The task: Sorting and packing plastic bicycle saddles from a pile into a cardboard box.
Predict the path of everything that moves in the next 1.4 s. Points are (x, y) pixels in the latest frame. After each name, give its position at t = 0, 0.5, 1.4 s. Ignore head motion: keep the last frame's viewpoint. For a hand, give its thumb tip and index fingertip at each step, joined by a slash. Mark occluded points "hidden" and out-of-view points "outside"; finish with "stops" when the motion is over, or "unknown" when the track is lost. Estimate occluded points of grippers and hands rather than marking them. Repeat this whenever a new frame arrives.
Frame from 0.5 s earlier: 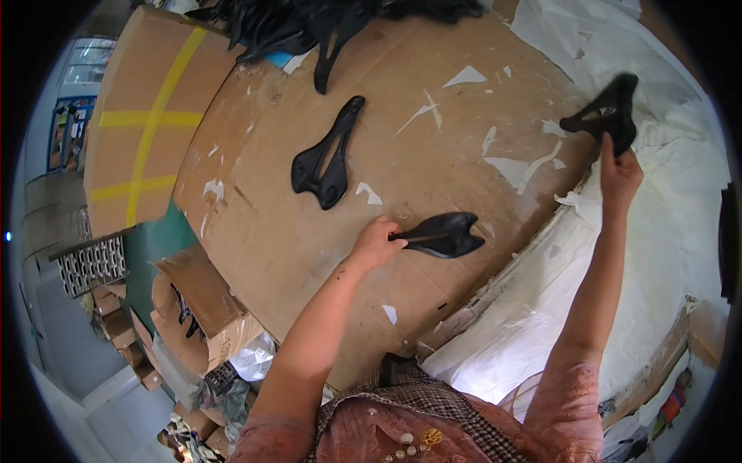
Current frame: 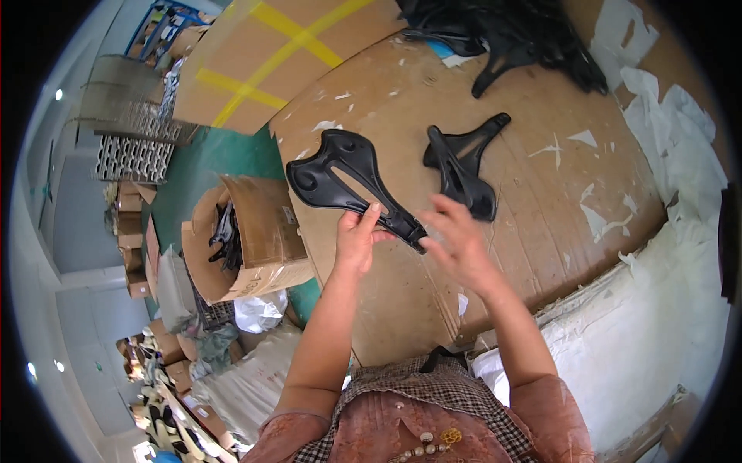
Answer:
black plastic saddle shell with slot: (351, 183) (323, 189) (241, 250)
left hand: (376, 205)/(381, 206) (355, 213)/(362, 214) (272, 266)/(285, 262)
right hand: (436, 232)/(436, 216) (403, 226)/(406, 224) (363, 291)/(364, 295)

